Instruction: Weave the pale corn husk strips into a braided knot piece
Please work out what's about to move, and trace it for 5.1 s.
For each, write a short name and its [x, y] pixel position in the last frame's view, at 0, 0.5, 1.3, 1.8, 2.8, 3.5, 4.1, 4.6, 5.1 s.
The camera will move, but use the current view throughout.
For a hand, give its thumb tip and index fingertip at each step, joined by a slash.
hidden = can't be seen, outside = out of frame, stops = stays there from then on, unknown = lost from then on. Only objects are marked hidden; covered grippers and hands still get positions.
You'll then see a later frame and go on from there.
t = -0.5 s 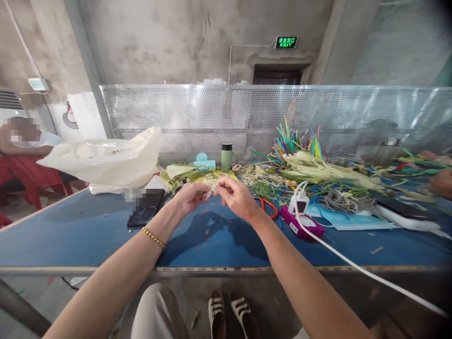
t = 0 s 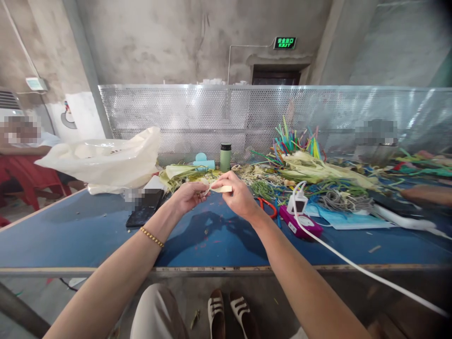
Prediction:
left hand: [210, 189]/[208, 186] [214, 192]/[209, 191] [219, 191]/[214, 191] [222, 193]/[221, 185] [223, 193]/[220, 188] [218, 196]/[220, 189] [217, 196]/[216, 192] [219, 198]/[216, 193] [213, 191]/[218, 183]
right hand: [225, 191]/[211, 188] [215, 192]/[212, 195] [218, 185]/[222, 189] [219, 185]/[224, 191] [219, 184]/[224, 189] [225, 178]/[223, 186] [219, 187]/[216, 189] [218, 186]/[217, 192] [230, 177]/[231, 179]

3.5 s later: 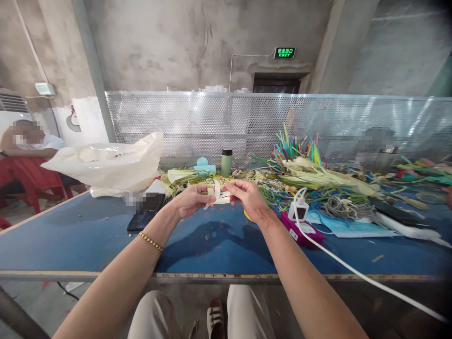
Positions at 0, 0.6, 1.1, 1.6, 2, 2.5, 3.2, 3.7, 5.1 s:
pale corn husk knot piece: [218, 194] [216, 195] [217, 196] [215, 190] [214, 190] [218, 197] [216, 203] [214, 204] [210, 207]
left hand: [219, 201]/[220, 194] [218, 202]/[217, 197] [219, 203]/[217, 198] [214, 196]/[219, 188] [216, 197]/[216, 194] [220, 202]/[221, 192] [220, 212]/[224, 203] [219, 212]/[222, 204] [217, 216]/[217, 209]
right hand: [226, 183]/[224, 191] [220, 193]/[216, 194] [219, 191]/[218, 197] [231, 183]/[232, 184] [221, 187]/[219, 189] [219, 193]/[217, 198] [218, 200]/[214, 199] [220, 201]/[213, 199] [212, 206]/[207, 205]

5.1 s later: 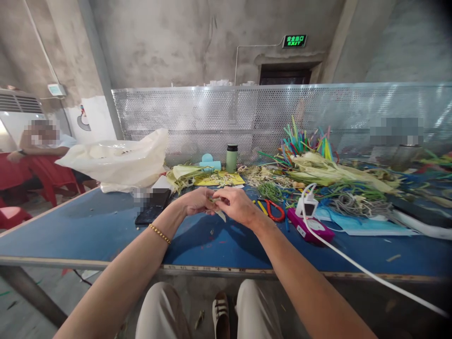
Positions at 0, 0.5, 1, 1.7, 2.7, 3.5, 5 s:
pale corn husk knot piece: [215, 202] [218, 209] [221, 204] [224, 197] [222, 192] [216, 192] [218, 192]
left hand: [222, 212]/[222, 204] [219, 215]/[220, 208] [226, 210]/[223, 206] [225, 201]/[225, 197] [225, 204]/[222, 200] [224, 202]/[223, 197] [224, 205]/[229, 195]
right hand: [217, 202]/[212, 201] [214, 200]/[213, 202] [215, 191]/[214, 186] [225, 189]/[225, 192] [229, 184]/[227, 180] [223, 193]/[217, 195] [223, 194]/[223, 197]

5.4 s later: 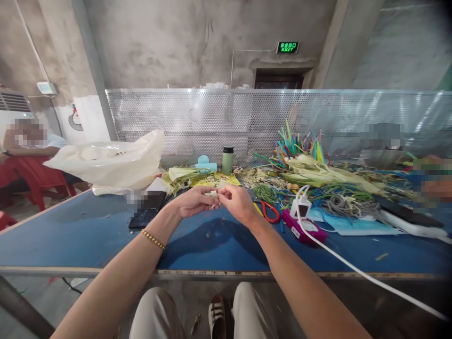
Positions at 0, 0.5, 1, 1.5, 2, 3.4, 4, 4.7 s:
pale corn husk knot piece: [214, 195] [218, 195] [217, 192] [215, 189] [210, 187] [223, 199] [219, 193] [221, 193]
left hand: [221, 203]/[224, 197] [218, 193]/[223, 194] [218, 194]/[222, 192] [216, 195]/[219, 189] [207, 192]/[210, 184] [219, 204]/[224, 201] [216, 197]/[217, 191] [218, 195]/[217, 196]
right hand: [220, 195]/[221, 199] [224, 194]/[222, 198] [225, 185]/[226, 191] [218, 198]/[221, 204] [220, 201]/[224, 206] [224, 183]/[228, 191] [215, 191]/[218, 193] [217, 193]/[218, 190]

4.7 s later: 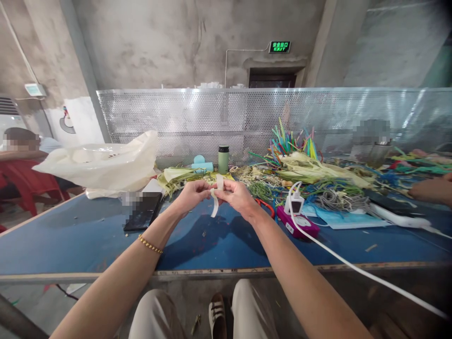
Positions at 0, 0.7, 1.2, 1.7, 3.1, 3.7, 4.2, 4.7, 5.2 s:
left hand: [213, 194]/[212, 195] [210, 191]/[209, 192] [216, 193]/[220, 195] [214, 198]/[213, 205] [210, 199]/[208, 198] [211, 197]/[210, 197] [218, 192]/[214, 199] [220, 197]/[218, 204] [220, 193]/[214, 200]
right hand: [212, 192]/[213, 189] [215, 187]/[218, 184] [211, 190]/[216, 188] [217, 187]/[218, 190] [216, 186]/[219, 188] [217, 184]/[222, 189] [218, 183]/[224, 189] [213, 188]/[218, 193] [215, 187]/[220, 192]

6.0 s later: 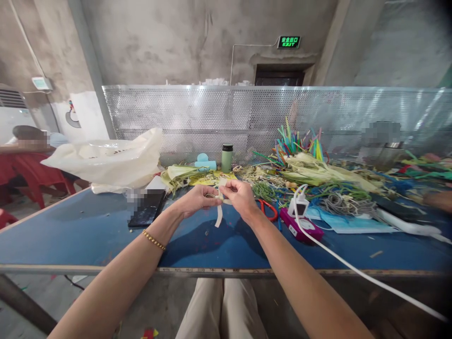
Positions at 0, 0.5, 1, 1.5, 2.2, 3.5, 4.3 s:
pale corn husk knot piece: [220, 195] [215, 187] [220, 189] [218, 191] [223, 185] [222, 190] [223, 192]
left hand: [225, 205]/[219, 200] [221, 190]/[217, 193] [221, 191]/[218, 187] [219, 191]/[216, 195] [214, 191]/[210, 194] [223, 193]/[222, 199] [227, 196]/[222, 203]
right hand: [219, 187]/[224, 192] [227, 181]/[227, 187] [221, 187]/[217, 187] [218, 189]/[217, 189] [221, 187]/[220, 187] [223, 184]/[227, 191] [223, 183]/[226, 189]

